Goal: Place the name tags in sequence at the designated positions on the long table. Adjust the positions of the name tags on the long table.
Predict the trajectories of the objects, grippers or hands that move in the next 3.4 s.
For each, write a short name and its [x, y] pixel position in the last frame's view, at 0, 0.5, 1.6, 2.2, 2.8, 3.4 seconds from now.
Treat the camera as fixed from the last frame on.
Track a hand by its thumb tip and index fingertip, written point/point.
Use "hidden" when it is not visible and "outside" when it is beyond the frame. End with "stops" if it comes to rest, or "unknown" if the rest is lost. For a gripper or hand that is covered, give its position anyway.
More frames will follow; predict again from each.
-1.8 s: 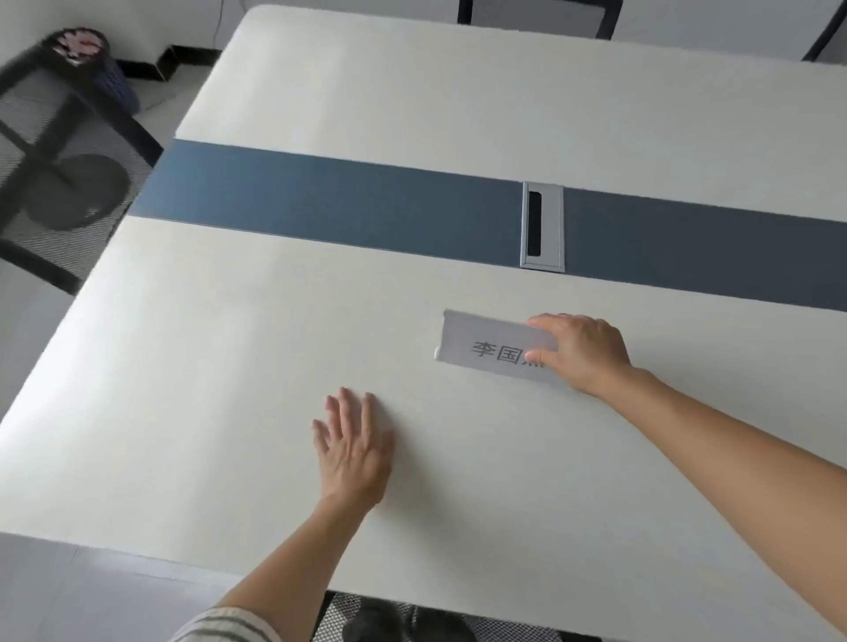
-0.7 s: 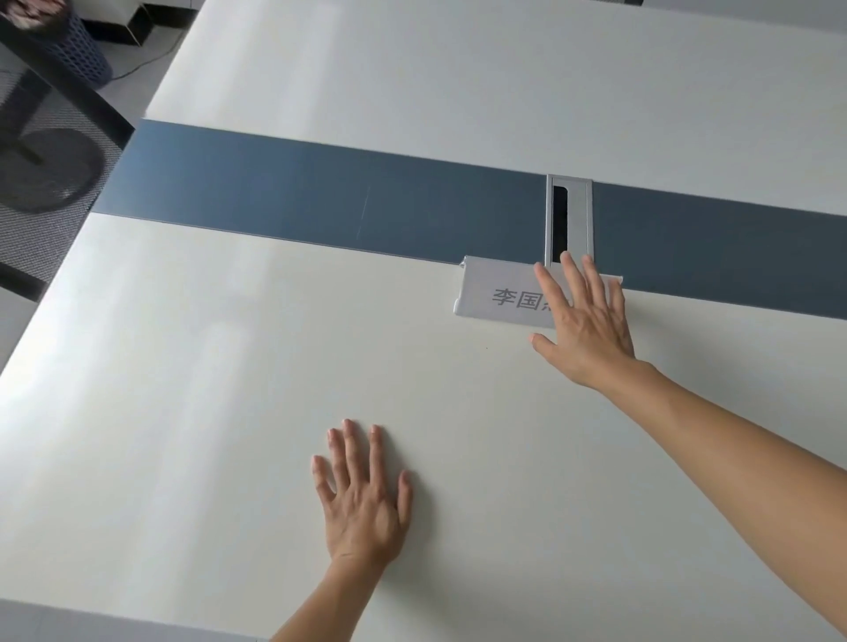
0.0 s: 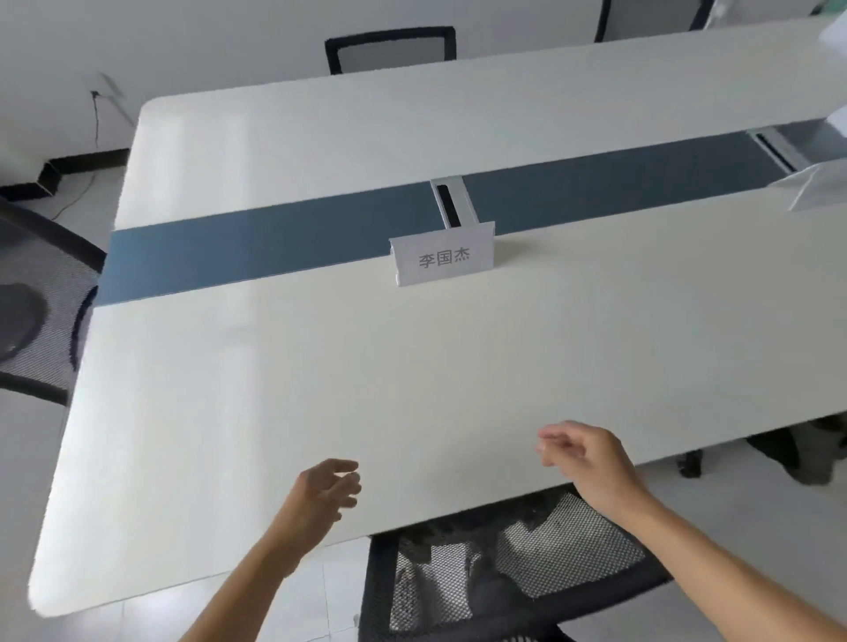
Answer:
left hand: [354, 478]/[360, 474] [466, 557]/[479, 556] outside outside outside outside
right hand: [541, 449]/[533, 442] outside outside outside outside outside

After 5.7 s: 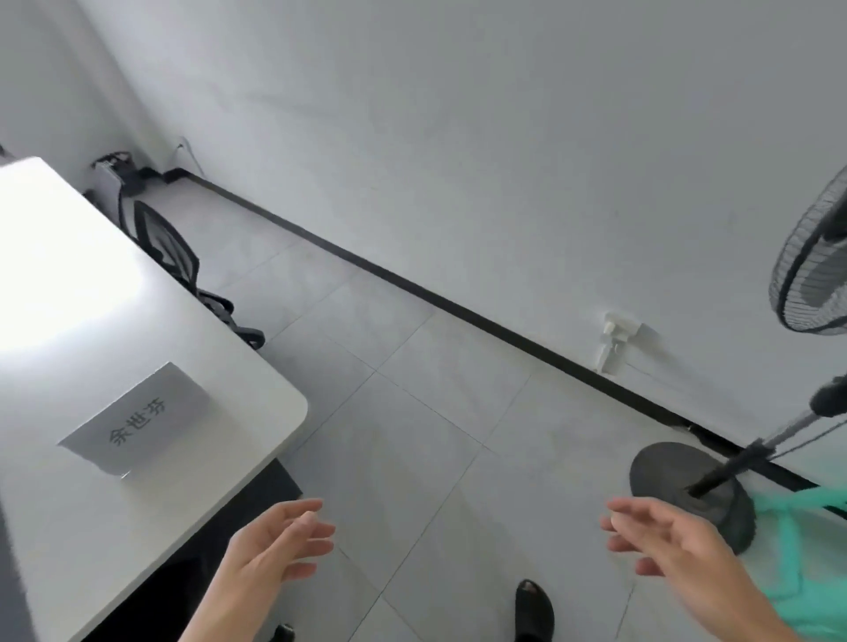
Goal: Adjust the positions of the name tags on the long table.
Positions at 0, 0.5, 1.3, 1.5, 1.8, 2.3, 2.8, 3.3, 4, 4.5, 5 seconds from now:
name tag reading 余世芬: [136, 421] [136, 421] [136, 421] [136, 421] [137, 412] [46, 364] [75, 426] [49, 471] [38, 345] [202, 210] [178, 199]
name tag reading 左铉封: hidden hidden hidden hidden hidden outside outside [79, 373] [54, 225] [250, 138] [223, 112]
left hand: [310, 519]/[328, 509] [205, 481]/[219, 468] [29, 460]/[42, 451] [21, 507]/[34, 496] [39, 524]/[47, 514] outside [22, 461]/[45, 463] outside outside [171, 237]/[184, 222] [143, 214]/[156, 212]
right hand: [602, 520]/[600, 514] [407, 331]/[401, 331] [189, 341]/[191, 339] [167, 372]/[163, 352] [173, 386]/[165, 379] [78, 322]/[115, 325] [92, 364]/[105, 389] [190, 395]/[175, 379] [163, 259]/[172, 276] [313, 185]/[306, 189] [278, 157]/[275, 164]

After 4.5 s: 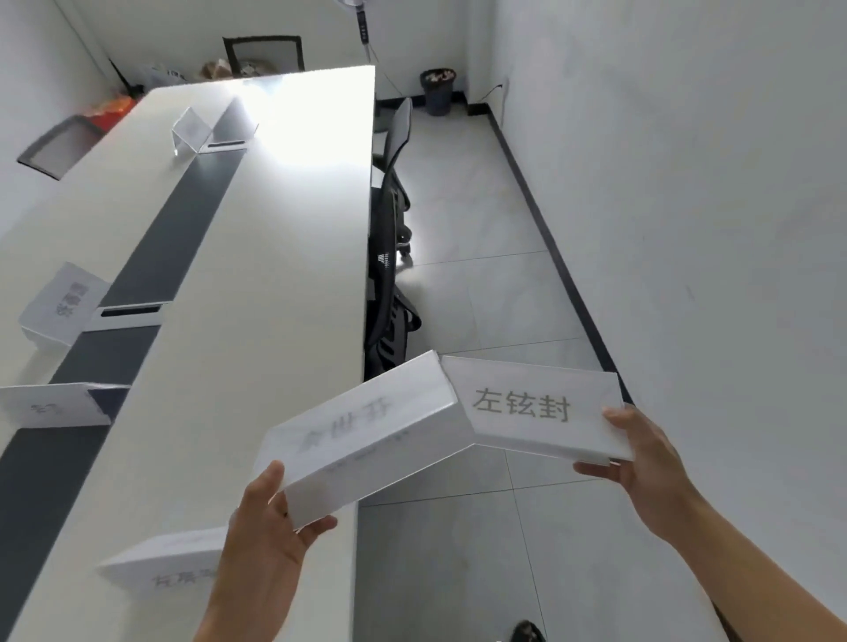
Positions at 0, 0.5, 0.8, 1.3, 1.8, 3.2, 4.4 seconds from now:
name tag reading 余世芬: [360, 437] [386, 295] [369, 189] [327, 179] [303, 209] [182, 277] [182, 182]
name tag reading 左铉封: [529, 408] [533, 213] [490, 107] [409, 62] [336, 69] [215, 143] [249, 68]
left hand: [281, 466]/[309, 465] [321, 314]/[341, 313] [324, 202]/[331, 216] [299, 196]/[306, 189] [302, 221]/[302, 225] [172, 309]/[157, 305] [227, 158]/[224, 169]
right hand: [603, 416]/[583, 413] [579, 270]/[567, 275] [544, 175]/[531, 180] [442, 130]/[433, 140] [360, 136]/[354, 141] [286, 179]/[277, 186] [310, 132]/[301, 135]

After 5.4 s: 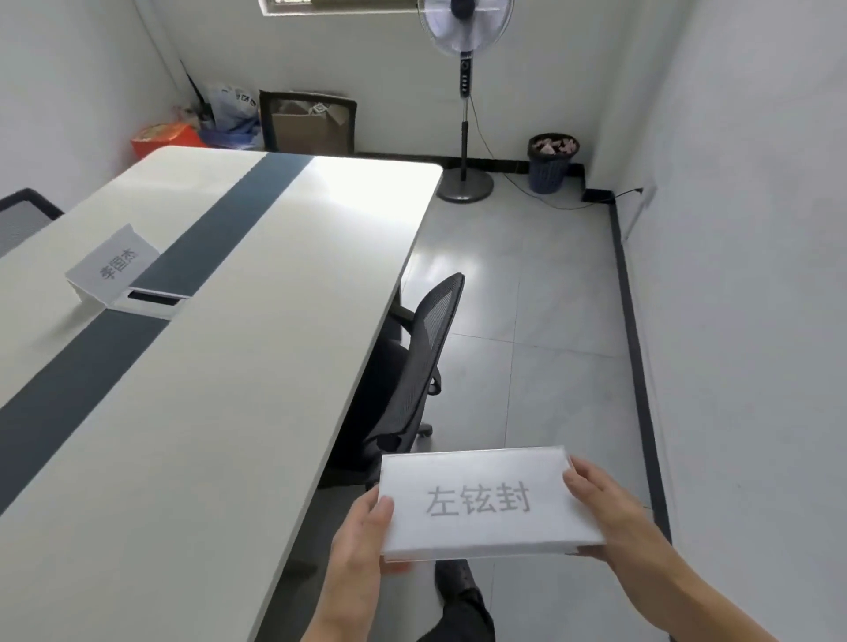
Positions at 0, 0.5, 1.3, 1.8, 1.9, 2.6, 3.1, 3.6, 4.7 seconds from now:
name tag reading 左铉封: [483, 502] [498, 282] [383, 240] [309, 270] [288, 276] [220, 274] [215, 278] stops
left hand: [393, 503]/[405, 481] [439, 261]/[437, 269] [354, 232]/[345, 243] [304, 267]/[300, 274] [284, 275]/[279, 281] [214, 272]/[200, 269] [211, 278]/[190, 271] [239, 284]/[234, 290] [682, 470]/[680, 526]
right hand: [564, 472]/[542, 460] [549, 256]/[534, 277] [382, 185]/[375, 206] [303, 211]/[314, 240] [307, 239]/[319, 253] [327, 273]/[323, 265] [328, 273]/[325, 267] [326, 271]/[317, 260] [456, 388]/[445, 404]

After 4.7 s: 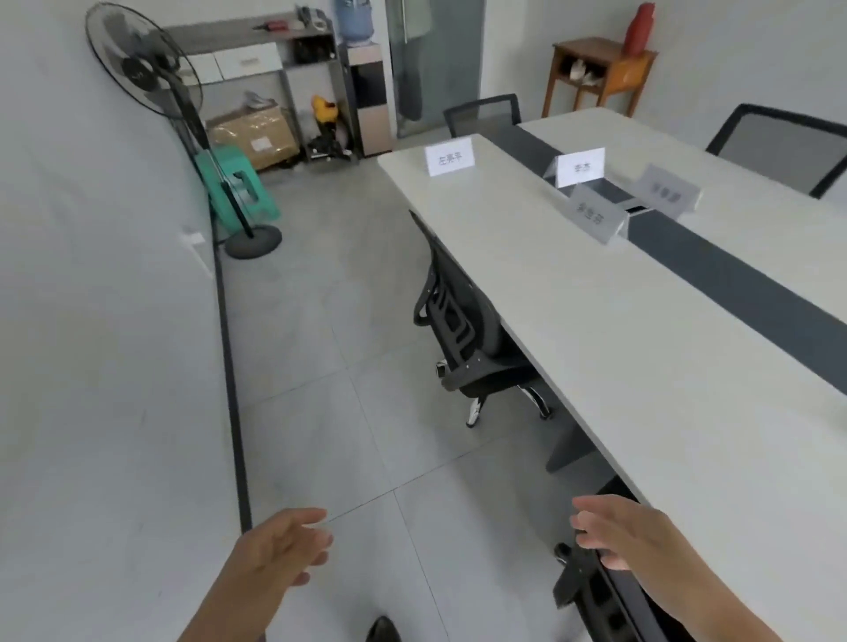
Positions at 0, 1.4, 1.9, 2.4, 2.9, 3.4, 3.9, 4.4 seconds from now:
name tag reading 左亮平: [450, 156] [450, 156] [450, 156] [450, 156] [449, 153] [411, 114] [336, 148] [352, 207]
left hand: [347, 555]/[335, 528] [201, 194]/[205, 192] [292, 122]/[294, 123] [330, 105]/[334, 107] [364, 84]/[369, 93] [389, 84]/[395, 89] [354, 107]/[365, 131] [383, 180]/[390, 206]
right hand: [574, 518]/[569, 511] [334, 185]/[331, 185] [371, 154]/[371, 156] [416, 144]/[434, 155] [427, 146]/[435, 158] [389, 107]/[393, 112] [309, 148]/[324, 155] [307, 192]/[324, 221]

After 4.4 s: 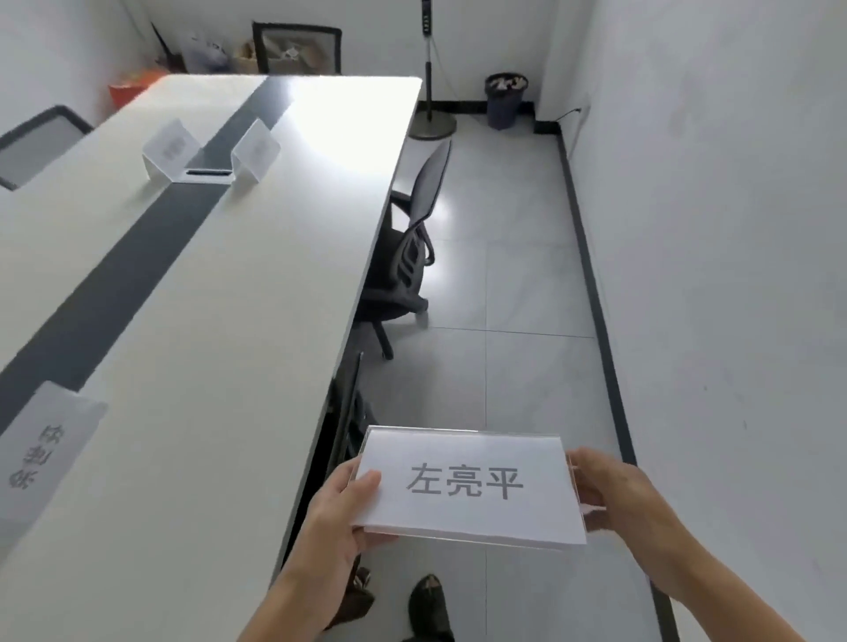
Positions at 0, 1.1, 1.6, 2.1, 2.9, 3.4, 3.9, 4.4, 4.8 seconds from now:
name tag reading 左亮平: [468, 484] [506, 133] [522, 48] [492, 37] outside outside outside outside [274, 2]
left hand: [384, 476]/[394, 461] [490, 95]/[487, 107] [508, 14]/[510, 19] [482, 7]/[481, 13] outside outside outside outside outside
right hand: [574, 453]/[538, 466] [611, 128]/[608, 132] [617, 50]/[615, 67] [571, 7]/[568, 10] outside outside outside outside [225, 15]/[223, 22]

